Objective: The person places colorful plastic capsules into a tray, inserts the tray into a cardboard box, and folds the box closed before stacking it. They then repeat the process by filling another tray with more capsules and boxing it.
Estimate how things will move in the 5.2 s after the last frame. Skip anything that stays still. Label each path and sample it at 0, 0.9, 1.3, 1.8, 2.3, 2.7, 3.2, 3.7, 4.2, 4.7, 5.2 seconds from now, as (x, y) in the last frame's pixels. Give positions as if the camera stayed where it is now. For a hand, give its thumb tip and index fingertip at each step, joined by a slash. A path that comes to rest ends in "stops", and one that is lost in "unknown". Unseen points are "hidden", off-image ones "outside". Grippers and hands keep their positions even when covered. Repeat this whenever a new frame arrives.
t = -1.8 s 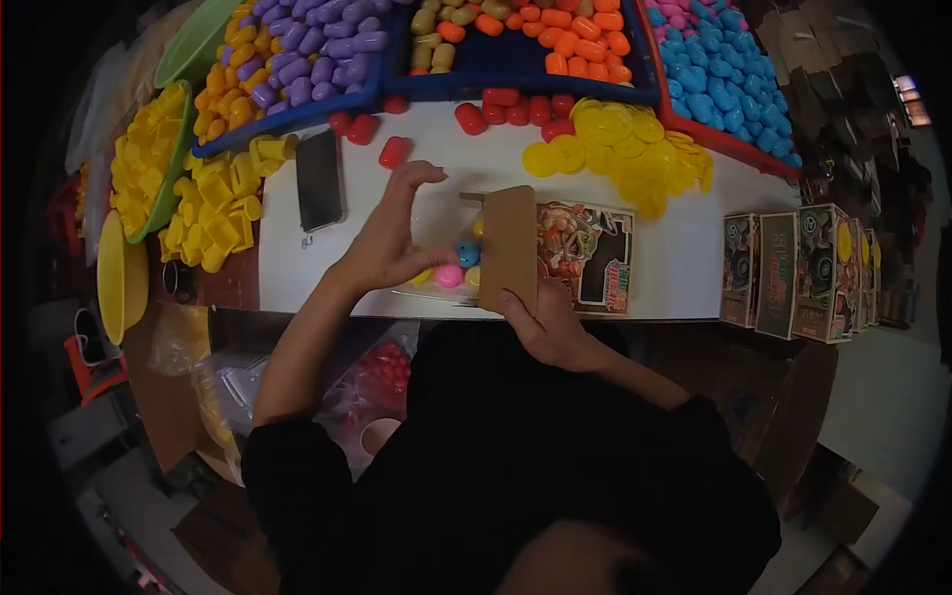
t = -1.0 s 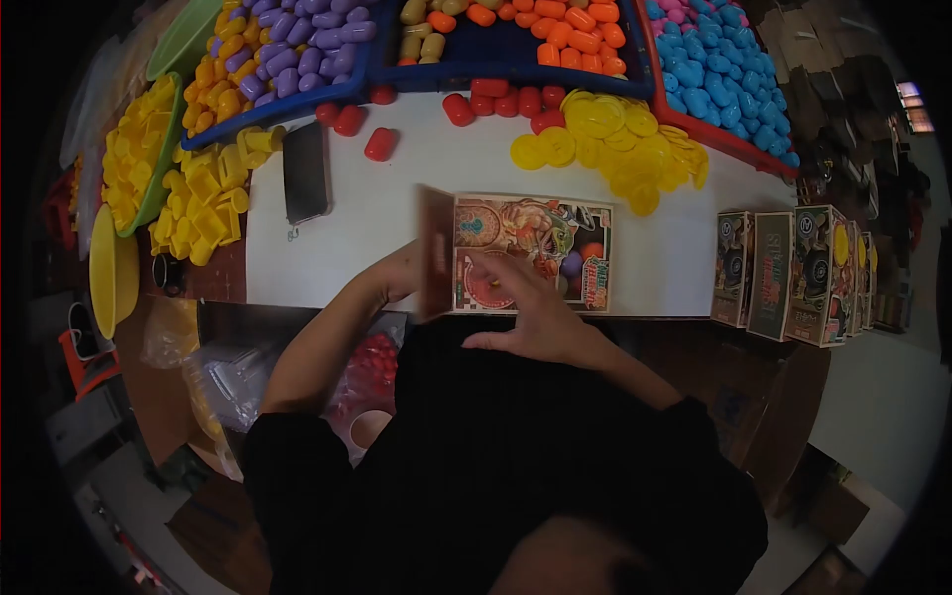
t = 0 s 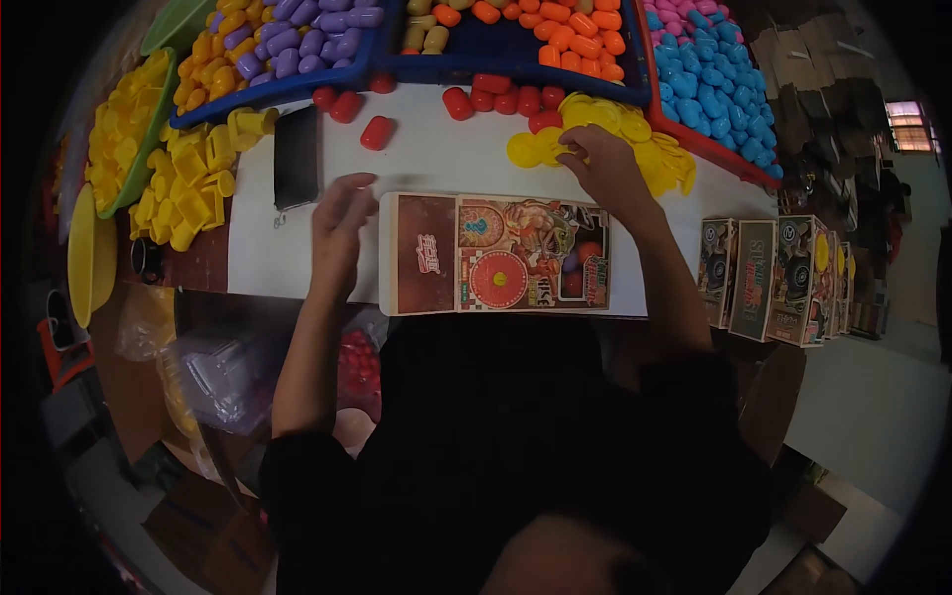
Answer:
printed cardboard toy box: (524, 254) (542, 226) (544, 227) (545, 233) (535, 232) (576, 256) (568, 307) (561, 294) (607, 262) (635, 281) (749, 270)
yellow plastic disc: (573, 144) (547, 226) (521, 249) (519, 266) (525, 254) (565, 255) (631, 259) (633, 256) hidden hidden hidden
left hand: (368, 195)/(371, 179) (506, 282)/(515, 202) (509, 281)/(508, 189) (503, 251)/(503, 232) (420, 192)/(381, 154) (509, 156)/(495, 94) (543, 368)/(590, 275) (572, 345)/(594, 270) (368, 221)/(345, 184) (224, 308)/(185, 295) (225, 401)/(212, 401)
right hand: (559, 158)/(565, 142) (551, 253)/(562, 223) (531, 276)/(534, 245) (536, 257)/(538, 257) (571, 248)/(571, 223) (668, 276)/(670, 258) (629, 333)/(643, 273) (584, 369)/(618, 262) (660, 336)/(723, 275) (666, 330)/(693, 251) (783, 319)/(829, 253)

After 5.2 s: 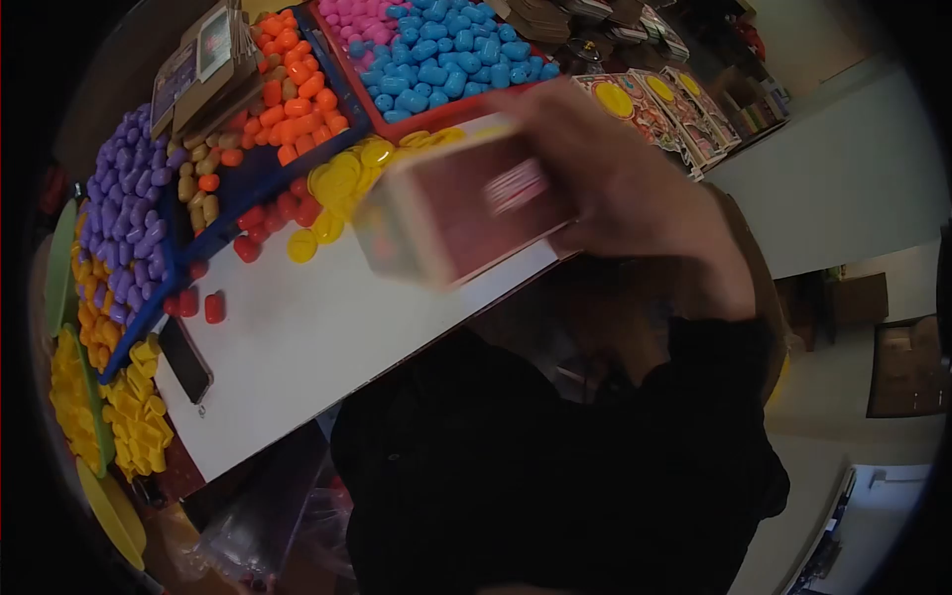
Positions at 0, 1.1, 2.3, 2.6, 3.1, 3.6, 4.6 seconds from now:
printed cardboard toy box: (469, 201) (716, 88) stops
clear plastic tray: hidden hidden (285, 355) (285, 355) (288, 349) (283, 361) (271, 324)
yellow plastic dispenser piece: hidden hidden hidden hidden (105, 388) (279, 396) (266, 360)
red capsule: (216, 306) (216, 306) (216, 306) (216, 306) (216, 306) (257, 199) (366, 48)
left hand: (254, 563)/(247, 568) (257, 573)/(259, 577) (123, 419)/(107, 415) (118, 389)/(108, 394) (107, 391)/(111, 391) (279, 398)/(272, 394) (259, 373)/(256, 361)
right hand: (550, 208)/(496, 106) (810, 123)/(839, 137) outside (525, 451)/(648, 473) (348, 380)/(330, 369) (211, 339)/(197, 333) (347, 45)/(363, 37)

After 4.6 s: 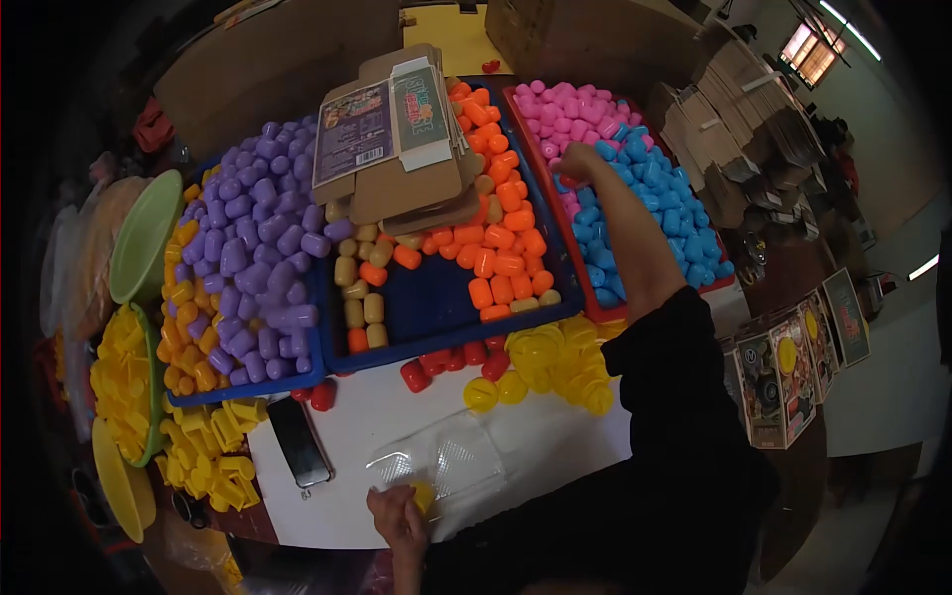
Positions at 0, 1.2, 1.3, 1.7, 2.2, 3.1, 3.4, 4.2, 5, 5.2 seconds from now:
yellow plastic dispenser piece: (421, 495) (418, 494) (418, 492) (422, 493) (421, 494) (414, 493) (414, 497) (405, 514) (395, 534) (395, 534)
red capsule: (567, 180) hidden hidden (598, 195) (599, 212) hidden hidden (464, 506) (455, 540) (455, 540)
pink capsule: hidden (575, 202) (575, 202) (575, 202) (569, 196) (563, 194) (560, 193) (450, 501) (440, 534) (440, 534)
blue capsule: hidden hidden hidden hidden hidden hidden (519, 197) (422, 539) stops
left hand: (409, 503)/(410, 494) (406, 500)/(408, 493) (407, 499)/(409, 492) (405, 496)/(408, 490) (407, 498)/(409, 493) (407, 498)/(408, 491) (405, 497)/(407, 490) (408, 493)/(405, 486) (232, 358)/(209, 337) (221, 361)/(199, 340)
right hand: (550, 170)/(566, 165) (544, 176)/(556, 161) (556, 193)/(561, 173) (558, 188)/(565, 168) (567, 215)/(567, 182) (565, 196)/(554, 172) (534, 200)/(532, 169) (474, 494)/(446, 472) (383, 314)/(366, 314) (378, 312)/(372, 301)

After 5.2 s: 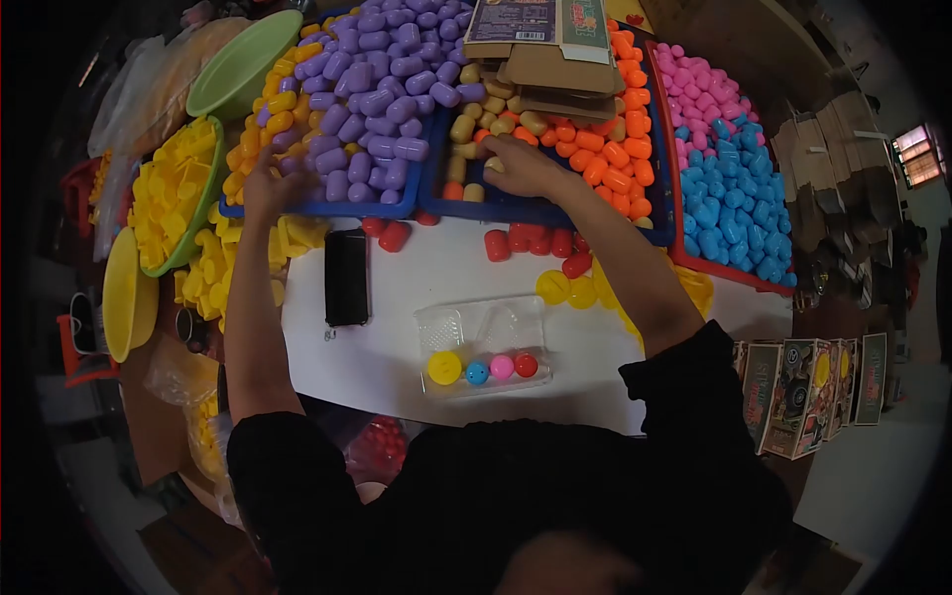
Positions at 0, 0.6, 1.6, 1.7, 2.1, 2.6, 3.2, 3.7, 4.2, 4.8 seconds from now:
clear plastic tray: (483, 345) (483, 345) (486, 355) (481, 353) (454, 360) stops
purple capsule: (292, 167) (386, 242) (430, 321) (434, 328) (449, 354) stops
amber yellow capsule: hidden (356, 259) (491, 323) (496, 330) (463, 332) stops
tan capsule: (494, 165) hidden (541, 347) (538, 347) (499, 354) stops
printed cardboard toy box: (537, 22) hidden hidden hidden hidden (569, 39) (623, 337) (609, 390) (599, 392) (602, 406)
left hand: (300, 173)/(283, 150) (388, 251)/(377, 220) (492, 343)/(497, 313) (493, 346)/(502, 322) (471, 319)/(465, 307) (518, 221)/(465, 160) (607, 383)/(605, 284) (584, 467)/(600, 398) (588, 473)/(577, 398) (594, 472)/(591, 452)
right hand: (486, 173)/(482, 163) (450, 195)/(453, 163) (534, 373)/(538, 338) (534, 364)/(546, 336) (536, 361)/(526, 308) (618, 91)/(646, 69) (659, 361)/(694, 309) (633, 471)/(665, 451) (609, 456)/(612, 409) (598, 501)/(615, 413)

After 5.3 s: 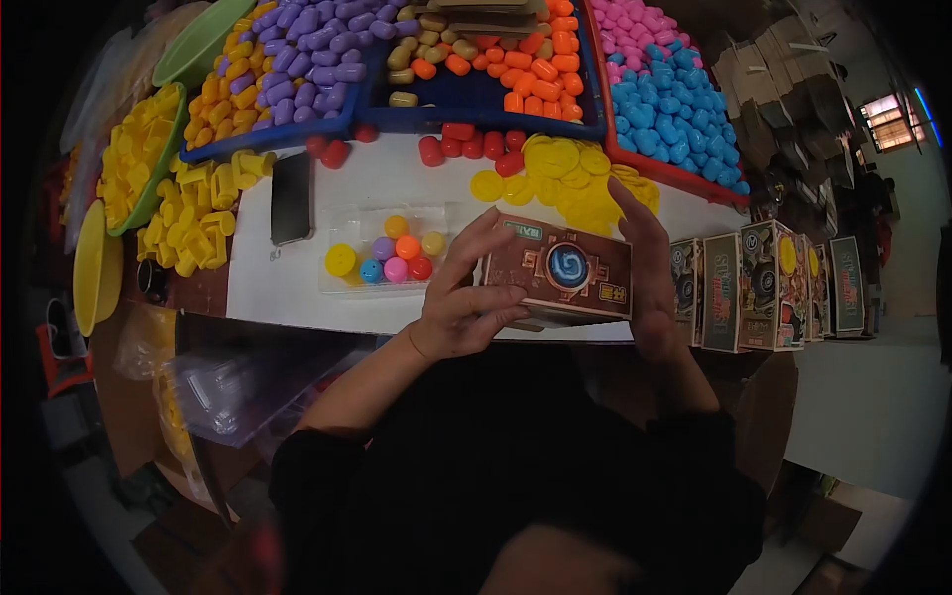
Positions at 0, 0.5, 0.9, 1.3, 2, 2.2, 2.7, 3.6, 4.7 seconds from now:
clear plastic tray: (385, 247) (385, 247) (385, 247) (385, 247) (385, 247) (385, 247) (400, 248) (379, 266) hidden
yellow plastic dispenser piece: (341, 260) (341, 260) (341, 260) (341, 260) (341, 260) (341, 260) (347, 267) (359, 278) (466, 295)
pink capsule: (396, 269) (396, 269) (396, 269) (396, 269) (396, 269) (396, 269) (397, 268) (412, 289) hidden
blue capsule: (372, 271) (372, 271) (372, 271) (372, 271) (372, 271) (372, 271) (377, 276) (388, 288) hidden
purple capsule: (384, 248) (384, 248) (384, 248) (384, 248) (384, 248) (384, 248) (390, 255) (404, 267) hidden
amber yellow capsule: (396, 226) (396, 226) (396, 226) (396, 226) (396, 226) (396, 226) (401, 227) (419, 249) hidden
printed cardboard toy box: (559, 272) (623, 249) (636, 259) (615, 237) (595, 309) (587, 309) (559, 283) (500, 271) (487, 273)
left hand: (529, 319)/(516, 291) (522, 284)/(462, 178) (525, 250)/(525, 225) (495, 242)/(494, 217) (513, 305)/(527, 304) (509, 326)/(521, 322) (380, 295)/(412, 195) (364, 256)/(348, 218) (425, 230)/(458, 257)
right hand: (627, 348)/(611, 198) (681, 294)/(702, 241) (699, 317)/(719, 288) (696, 318)/(712, 283) (646, 323)/(647, 317) (658, 324)/(675, 308) (505, 305)/(503, 308) (434, 307)/(433, 303) (468, 324)/(464, 268)

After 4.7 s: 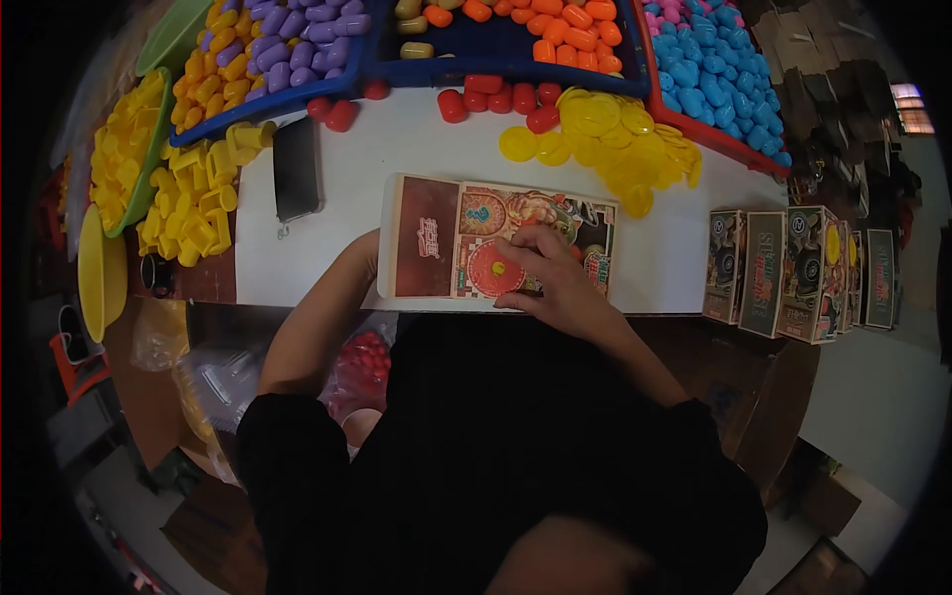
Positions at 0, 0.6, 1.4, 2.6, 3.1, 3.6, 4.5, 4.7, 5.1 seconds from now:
yellow plastic dispenser piece: (498, 269) (500, 267) hidden hidden (637, 257) hidden hidden hidden hidden
printed cardboard toy box: (524, 247) (522, 242) (545, 218) (546, 219) (593, 220) (599, 205) (847, 219) (885, 275) (870, 281)
yellow plastic disc: (518, 144) (518, 144) (564, 224) (534, 245) hidden hidden (913, 254) (909, 308) hidden
left hand: (451, 199)/(489, 228) (426, 220)/(443, 215) (514, 273)/(525, 224) (499, 213)/(495, 160) (533, 139)/(522, 89) (572, 251)/(628, 168) (231, 286)/(191, 265) (237, 369)/(203, 352) (240, 423)/(215, 411)
right hand: (503, 304)/(497, 241) (529, 235)/(526, 214) (568, 244)/(572, 220) (559, 255)/(548, 232) (675, 264)/(687, 243) (661, 259)/(681, 195) (860, 296)/(915, 296) (877, 317)/(907, 327) (870, 348)/(896, 362)

